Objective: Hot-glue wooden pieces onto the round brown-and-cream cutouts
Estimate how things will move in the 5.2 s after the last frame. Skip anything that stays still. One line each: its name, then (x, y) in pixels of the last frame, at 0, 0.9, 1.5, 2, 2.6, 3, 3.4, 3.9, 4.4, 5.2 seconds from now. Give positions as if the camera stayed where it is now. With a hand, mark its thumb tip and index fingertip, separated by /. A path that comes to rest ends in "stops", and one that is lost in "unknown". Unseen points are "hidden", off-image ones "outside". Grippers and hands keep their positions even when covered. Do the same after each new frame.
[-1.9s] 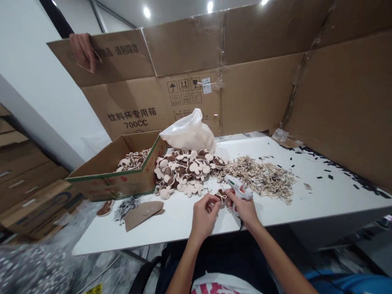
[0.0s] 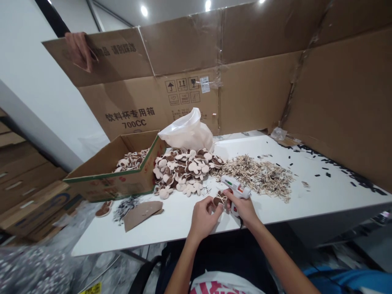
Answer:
left hand: (222, 204)/(216, 212) (220, 205)/(214, 211) (219, 204)/(215, 210) (219, 201)/(216, 208) (220, 201)/(217, 210) (217, 199)/(215, 208) stops

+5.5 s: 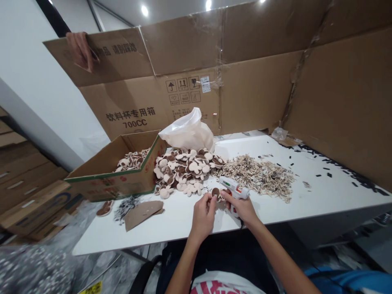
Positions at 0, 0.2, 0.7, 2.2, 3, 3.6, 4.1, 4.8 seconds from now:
left hand: (216, 198)/(215, 207) (217, 198)/(217, 206) (208, 195)/(209, 207) (209, 194)/(211, 198) (207, 194)/(208, 200) (210, 194)/(208, 198) (215, 197)/(215, 209) (212, 195)/(213, 202)

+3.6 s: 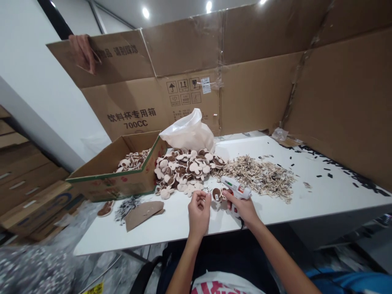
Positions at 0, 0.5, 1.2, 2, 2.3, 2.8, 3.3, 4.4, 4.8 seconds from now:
white hot glue gun: (237, 188) (235, 189) (236, 189) (236, 188) (234, 189) (235, 189) (235, 190) (230, 192) (229, 192)
left hand: (210, 195)/(208, 198) (215, 197)/(215, 210) (212, 196)/(213, 202) (213, 204)/(214, 199) (216, 199)/(216, 196) (217, 199)/(216, 201) (212, 196)/(211, 199) (213, 201)/(218, 195) (211, 201)/(213, 202)
right hand: (224, 192)/(225, 195) (222, 193)/(224, 197) (224, 191)/(224, 197) (223, 194)/(226, 195) (222, 195)/(224, 196) (222, 195)/(224, 196) (221, 197)/(223, 196) (217, 198)/(220, 200) (218, 198)/(220, 199)

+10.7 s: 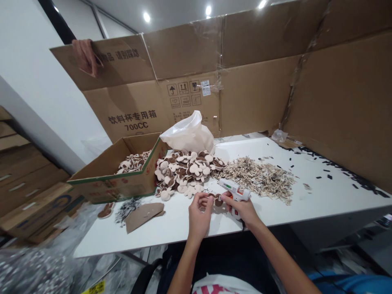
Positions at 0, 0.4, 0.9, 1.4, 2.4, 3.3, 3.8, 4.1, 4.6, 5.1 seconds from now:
brown-and-cream cutout with wooden piece: (216, 200) (216, 201) (215, 201) (216, 201) (218, 201) (219, 197) (221, 194) (220, 195) (216, 201) (163, 203)
left hand: (213, 197)/(210, 197) (216, 200)/(214, 198) (217, 201)/(216, 202) (217, 201)/(216, 202) (199, 195)/(203, 201) (212, 199)/(208, 198) (206, 197)/(208, 203) (203, 197)/(207, 210) (218, 202)/(217, 204) (169, 201)/(158, 199)

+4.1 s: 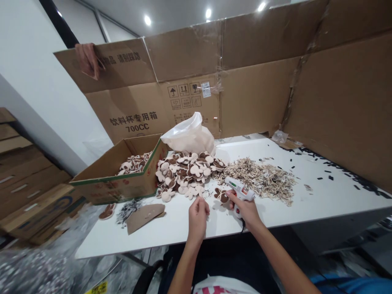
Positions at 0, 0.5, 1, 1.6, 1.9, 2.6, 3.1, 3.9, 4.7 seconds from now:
white hot glue gun: (241, 190) (235, 192) (237, 192) (241, 192) (237, 190) (237, 186) (233, 187) (225, 194) (225, 194)
brown-and-cream cutout with wooden piece: (221, 195) (217, 201) (164, 204) hidden hidden hidden hidden hidden hidden
brown-and-cream cutout: hidden hidden hidden hidden hidden (196, 173) (202, 191) stops
left hand: (204, 198)/(208, 211) (219, 202)/(218, 205) (170, 202)/(160, 200) (185, 180)/(184, 181) (198, 178)/(200, 168) (200, 176)/(199, 178) (205, 194)/(200, 190) stops
right hand: (227, 191)/(228, 194) (224, 196)/(224, 198) (226, 193)/(225, 196) (229, 191)/(228, 200) (227, 194)/(229, 197) (228, 191)/(231, 198) (227, 192)/(227, 197) (221, 200)/(225, 214) (221, 202)/(226, 213)

